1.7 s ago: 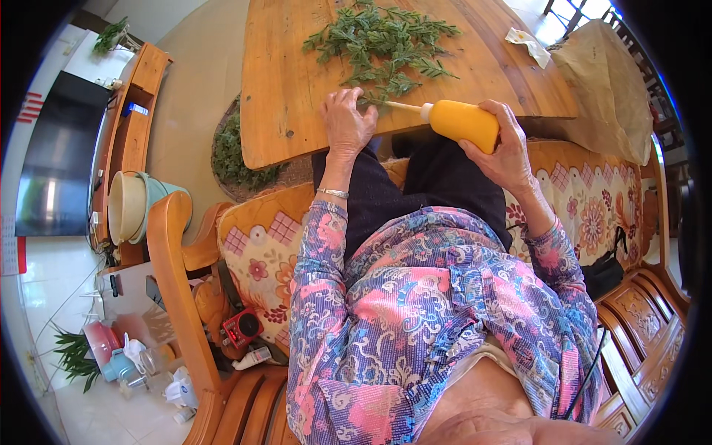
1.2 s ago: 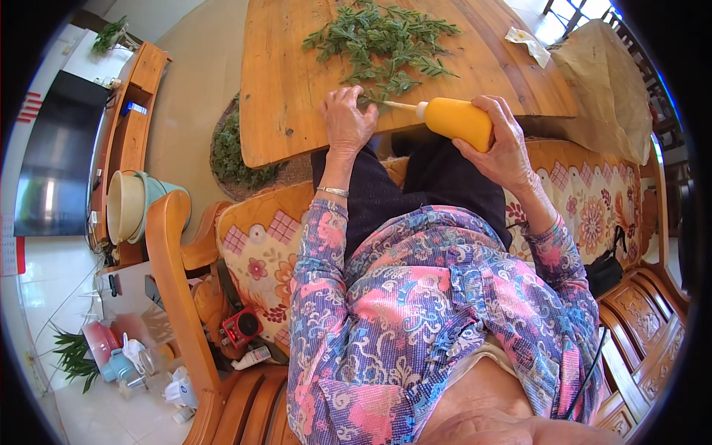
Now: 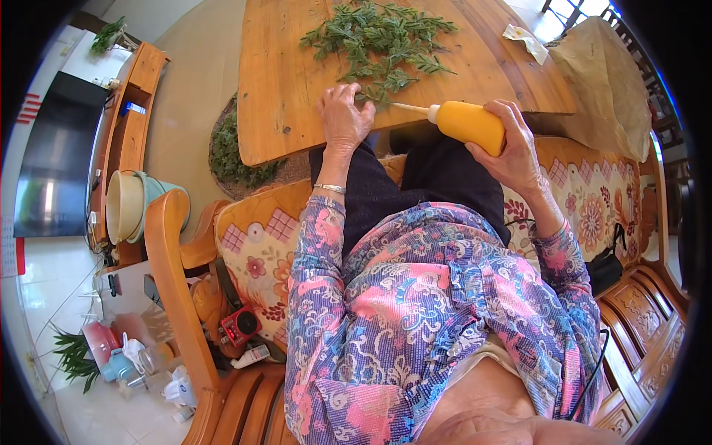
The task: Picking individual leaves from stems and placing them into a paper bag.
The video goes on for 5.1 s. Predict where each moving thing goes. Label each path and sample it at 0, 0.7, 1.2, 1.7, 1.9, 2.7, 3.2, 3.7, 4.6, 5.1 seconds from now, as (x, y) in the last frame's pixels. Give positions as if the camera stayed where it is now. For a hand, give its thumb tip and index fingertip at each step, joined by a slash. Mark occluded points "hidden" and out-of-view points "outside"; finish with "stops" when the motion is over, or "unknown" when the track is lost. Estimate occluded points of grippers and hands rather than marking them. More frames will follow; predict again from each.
yellow squeeze bottle with long nozzle: (468, 125) (460, 120) (479, 130) (474, 125) (472, 124) (481, 123) (482, 125) (511, 73) (505, 69) (499, 72)
green leafy sprig: (372, 98) (371, 97) (372, 97) (372, 98) (371, 99) (372, 99) (371, 97) (375, 99) (220, 93) hidden
left hand: (367, 104)/(358, 91) (368, 105)/(359, 91) (367, 106)/(358, 91) (366, 106)/(358, 91) (365, 106)/(358, 91) (364, 106)/(359, 92) (365, 108)/(361, 92) (378, 108)/(375, 91) (262, 64)/(255, 53) (374, 102)/(378, 89)
right hand: (472, 143)/(484, 107) (464, 140)/(476, 104) (479, 149)/(496, 115) (476, 143)/(492, 111) (474, 141)/(488, 109) (484, 141)/(496, 110) (488, 142)/(500, 112) (517, 78)/(522, 72) (514, 75)/(519, 70) (510, 80)/(512, 70)

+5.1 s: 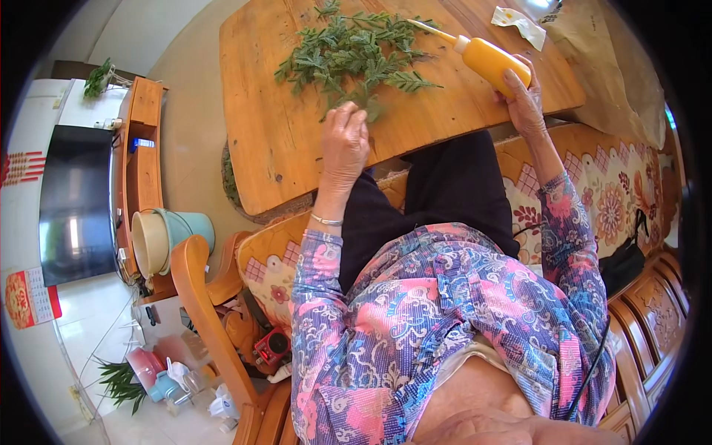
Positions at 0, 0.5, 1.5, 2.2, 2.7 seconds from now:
yellow squeeze bottle with long nozzle: (494, 65) (495, 69) (477, 118) (455, 114) (453, 112)
green leafy sprig: (368, 109) (342, 137) (361, 117) stops
left hand: (360, 123)/(362, 110) (340, 139)/(338, 127) (364, 125)/(353, 115) (360, 131)/(355, 126) (359, 134)/(357, 128)
right hand: (507, 74)/(509, 59) (508, 75)/(508, 60) (485, 129)/(492, 100) (462, 126)/(470, 94) (459, 126)/(467, 94)

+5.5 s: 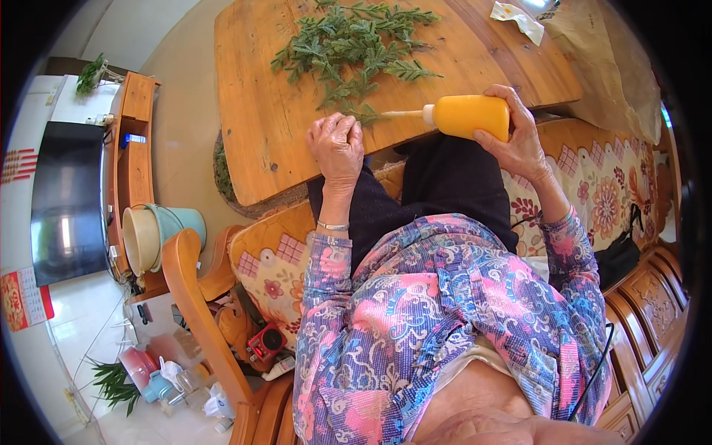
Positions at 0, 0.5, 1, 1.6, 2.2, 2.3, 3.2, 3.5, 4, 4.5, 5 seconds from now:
yellow squeeze bottle with long nozzle: hidden (477, 122) (483, 125) (501, 69) (496, 63) (493, 63) (491, 65) (491, 71) (477, 111) (457, 105) (447, 99)
green leafy sprig: hidden (363, 115) (362, 116) (310, 115) hidden hidden hidden hidden hidden hidden hidden
green leafy sprig: (338, 93) (338, 93) (338, 93) (338, 93) (338, 93) (338, 93) (362, 108) (366, 114) (358, 112) stops

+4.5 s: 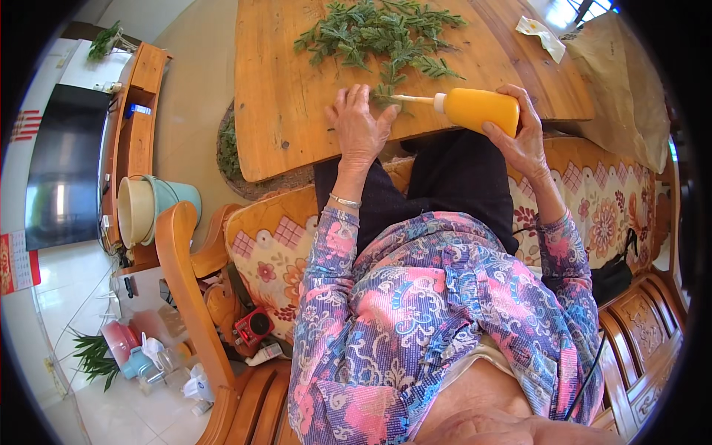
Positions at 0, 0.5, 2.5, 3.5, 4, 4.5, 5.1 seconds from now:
yellow squeeze bottle with long nozzle: (479, 110) (471, 102) (490, 121) (504, 136) (518, 132) (524, 67) (523, 67)
right hand: (483, 127)/(496, 94) (477, 115)/(489, 83) (492, 138)/(508, 104) (506, 153)/(521, 121) (519, 149)/(533, 121) (538, 69)/(538, 65) (534, 71)/(536, 64)

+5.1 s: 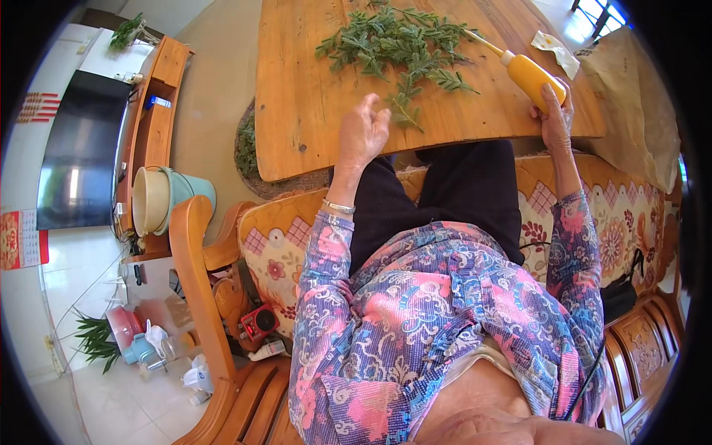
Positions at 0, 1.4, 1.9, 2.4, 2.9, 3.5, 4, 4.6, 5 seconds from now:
yellow squeeze bottle with long nozzle: (535, 82) hidden (534, 83) (534, 84) (531, 97) (521, 133) (493, 130) (481, 127) (479, 126)
green leafy sprig: (408, 85) (408, 85) (387, 104) (387, 107) (397, 104) stops
left hand: (384, 117)/(383, 115) (391, 101)/(387, 90) (381, 125)/(384, 113) (382, 129)/(387, 119) (401, 116)/(394, 100) (398, 110)/(385, 94) (410, 114)/(383, 94) (417, 118)/(384, 92) (418, 119)/(385, 93)

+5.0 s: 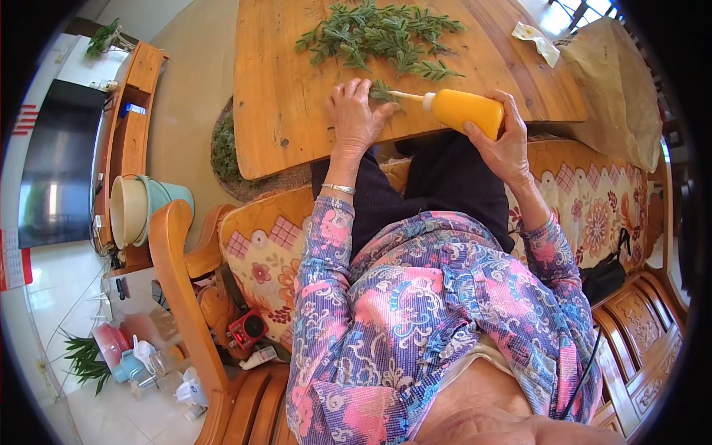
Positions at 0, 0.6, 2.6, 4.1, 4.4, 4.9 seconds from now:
yellow squeeze bottle with long nozzle: (465, 112) (473, 124) (492, 143) (515, 68) (518, 70) (520, 75)
green leafy sprig: (382, 92) (383, 93) hidden (385, 96) (360, 93) hidden
right hand: (465, 127)/(484, 99) (472, 140)/(492, 109) (489, 159)/(512, 128) (524, 71)/(529, 67) (526, 76)/(531, 71) (528, 80)/(533, 74)

